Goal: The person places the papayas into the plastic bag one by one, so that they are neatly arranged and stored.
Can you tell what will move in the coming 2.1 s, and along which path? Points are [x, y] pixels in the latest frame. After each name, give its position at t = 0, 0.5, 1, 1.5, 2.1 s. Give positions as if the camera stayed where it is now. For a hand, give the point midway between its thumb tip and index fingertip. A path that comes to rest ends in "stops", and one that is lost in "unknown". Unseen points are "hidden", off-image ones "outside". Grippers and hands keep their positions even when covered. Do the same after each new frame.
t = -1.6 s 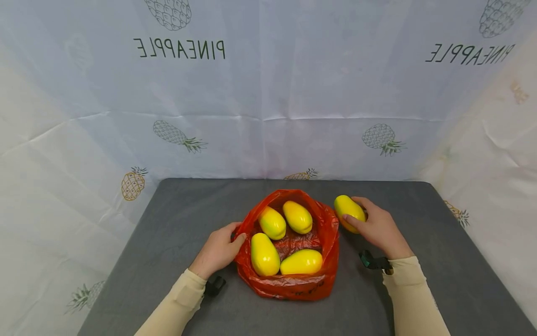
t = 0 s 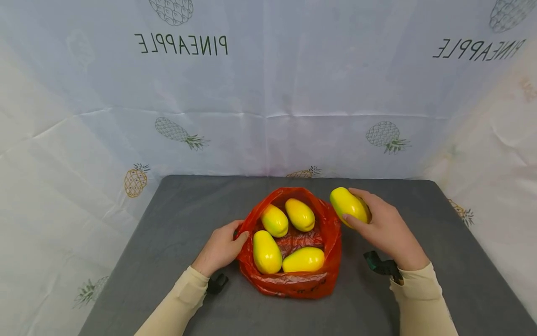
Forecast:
yellow papaya: [350, 207] [322, 217] [305, 227] [302, 231] [303, 231]
right hand: [348, 205] [319, 216] [303, 228] [300, 234] [302, 235]

